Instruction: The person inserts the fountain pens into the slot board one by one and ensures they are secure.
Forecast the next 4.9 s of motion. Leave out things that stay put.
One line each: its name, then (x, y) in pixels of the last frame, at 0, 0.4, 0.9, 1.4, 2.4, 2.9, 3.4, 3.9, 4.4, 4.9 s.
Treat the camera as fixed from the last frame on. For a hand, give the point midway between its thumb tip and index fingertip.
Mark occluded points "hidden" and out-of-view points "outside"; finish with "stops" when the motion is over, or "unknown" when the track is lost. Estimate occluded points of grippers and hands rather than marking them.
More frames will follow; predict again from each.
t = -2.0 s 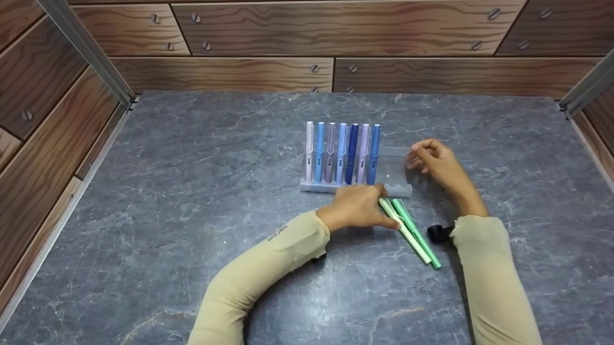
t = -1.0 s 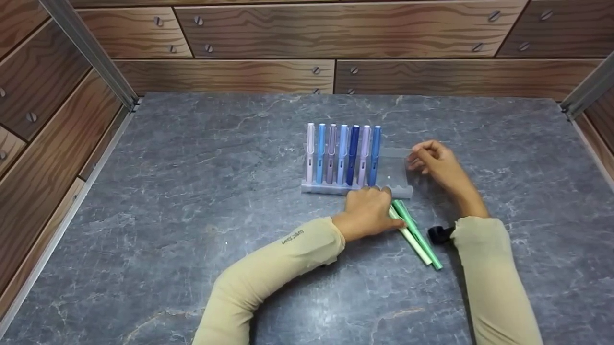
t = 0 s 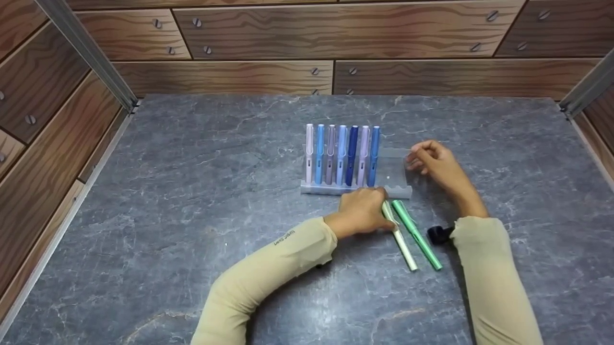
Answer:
pale green fountain pen: (400, 237) (400, 236) (397, 238) (395, 238) (398, 232) (396, 220) (392, 207) (387, 190) (385, 173) (383, 164)
left hand: (396, 221) (398, 222) (397, 219) (396, 221) (405, 212) (407, 202) (407, 191) (401, 175) (397, 159) (395, 149)

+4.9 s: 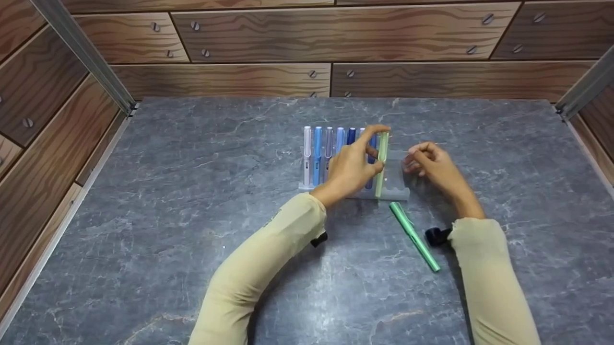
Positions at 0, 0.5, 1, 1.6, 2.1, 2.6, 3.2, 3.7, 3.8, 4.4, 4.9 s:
left hand: (392, 151) (396, 148) (396, 154) (397, 158) (394, 154) (393, 152) (392, 154) (391, 166) (391, 169) (399, 186) (410, 205)

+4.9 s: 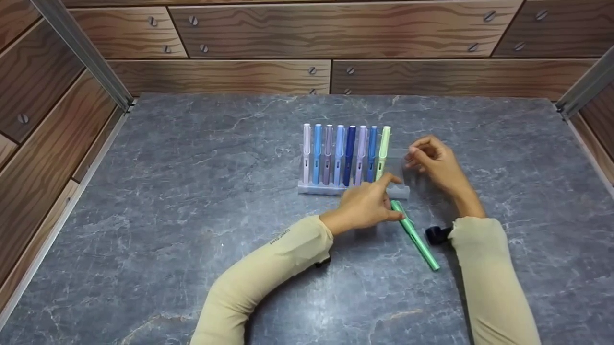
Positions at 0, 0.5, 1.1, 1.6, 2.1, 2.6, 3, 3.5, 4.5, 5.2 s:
bright green fountain pen: (414, 236) (414, 236) (415, 235) (416, 234) (415, 234) (414, 235) (408, 231) (410, 225) (399, 197) (394, 179)
left hand: (409, 204) (409, 212) (405, 218) (401, 222) (398, 224) (398, 225) (397, 219) (400, 216) (400, 189) (395, 165)

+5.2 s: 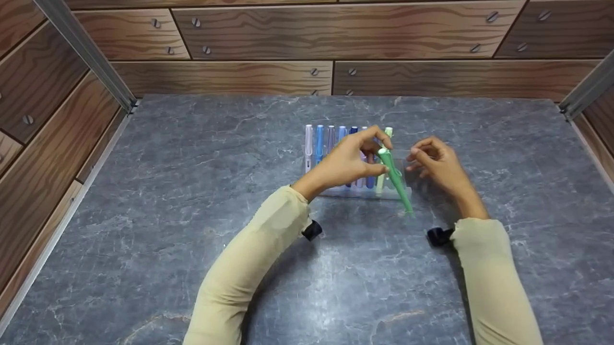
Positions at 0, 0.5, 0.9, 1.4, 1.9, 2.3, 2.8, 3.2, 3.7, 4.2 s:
bright green fountain pen: (396, 180) (392, 168) (389, 162) (390, 165) (392, 169) (393, 168) stops
left hand: (397, 166) (396, 156) (396, 153) (399, 157) (401, 164) (405, 160) (404, 155) (412, 155) (411, 152) (409, 151)

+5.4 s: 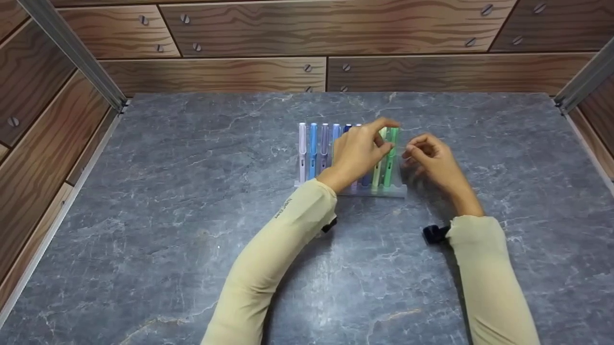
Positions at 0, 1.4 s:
left hand: (403, 141) (378, 133)

